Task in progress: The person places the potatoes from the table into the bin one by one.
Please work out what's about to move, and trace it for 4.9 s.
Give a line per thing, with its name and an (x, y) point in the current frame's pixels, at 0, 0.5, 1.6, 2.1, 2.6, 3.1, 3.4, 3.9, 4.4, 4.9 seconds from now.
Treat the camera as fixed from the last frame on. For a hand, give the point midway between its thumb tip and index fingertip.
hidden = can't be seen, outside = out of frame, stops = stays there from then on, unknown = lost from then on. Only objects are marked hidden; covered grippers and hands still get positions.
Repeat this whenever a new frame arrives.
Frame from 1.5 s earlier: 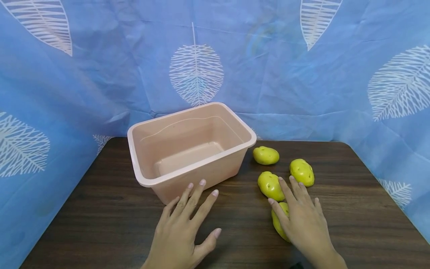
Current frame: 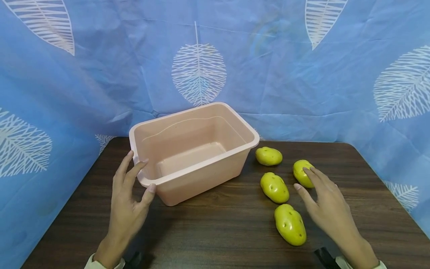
left hand: (157, 172) (154, 168) (150, 165) stops
right hand: (305, 178) (305, 174) (303, 168) (303, 166) (303, 166) (303, 167) (302, 166) (303, 164) stops

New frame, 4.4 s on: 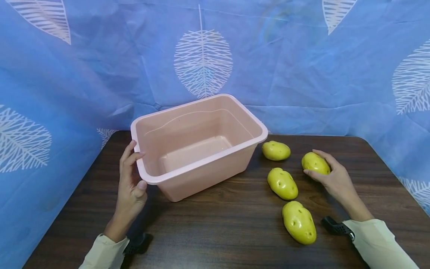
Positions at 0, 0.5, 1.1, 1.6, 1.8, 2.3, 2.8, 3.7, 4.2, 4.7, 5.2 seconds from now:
yellow potato: (315, 164) (315, 161) (314, 158) (312, 154) (312, 152) (313, 149) (313, 144) (299, 126) (285, 118) (267, 113) (248, 107)
right hand: (314, 159) (315, 156) (313, 152) (310, 149) (310, 148) (311, 145) (311, 141) (293, 126) (279, 117) (260, 113) (242, 105)

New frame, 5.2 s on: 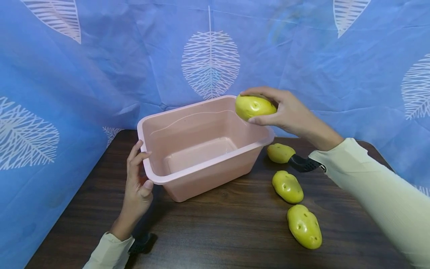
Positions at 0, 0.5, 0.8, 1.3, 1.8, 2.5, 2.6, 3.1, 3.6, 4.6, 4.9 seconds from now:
yellow potato: (256, 108) (235, 101) (222, 97) (205, 95) (192, 100) (183, 110) (181, 111) (180, 116) (179, 122) (176, 127) (175, 127)
right hand: (249, 107) (230, 99) (218, 96) (201, 92) (188, 98) (177, 109) (176, 110) (175, 116) (174, 123) (173, 127) (172, 127)

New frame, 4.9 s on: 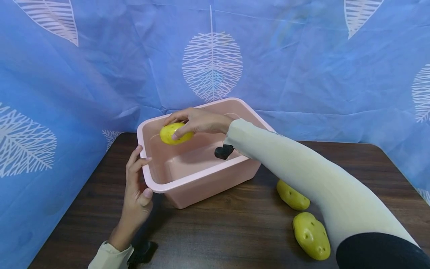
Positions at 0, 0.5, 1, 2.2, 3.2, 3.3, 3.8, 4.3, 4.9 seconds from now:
yellow potato: (176, 133) (175, 137) (215, 165) stops
right hand: (173, 133) (171, 136) (170, 134) (179, 116) (217, 102) (221, 103) (243, 105) (270, 104) (296, 112)

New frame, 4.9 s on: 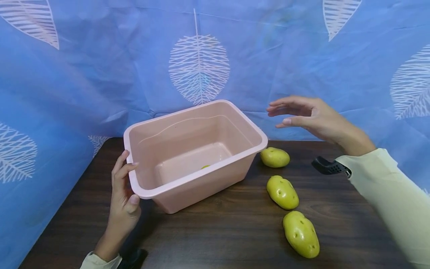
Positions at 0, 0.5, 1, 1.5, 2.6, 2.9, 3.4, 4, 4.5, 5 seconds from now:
right hand: (282, 113) (288, 122) (288, 134) (286, 141) (277, 154) stops

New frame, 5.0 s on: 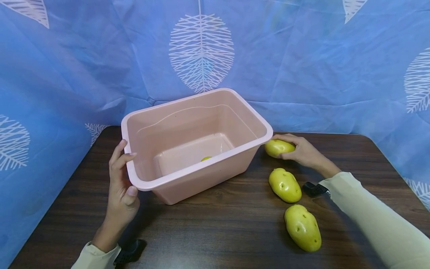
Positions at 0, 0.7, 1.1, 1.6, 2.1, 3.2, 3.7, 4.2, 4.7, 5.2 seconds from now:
yellow potato: (280, 148) (288, 142) (291, 139) (296, 136) (300, 132) (299, 120) (292, 117) (279, 115) (263, 113) (250, 111)
right hand: (279, 146) (286, 139) (290, 137) (294, 134) (298, 130) (298, 118) (291, 116) (278, 113) (262, 111) (249, 109)

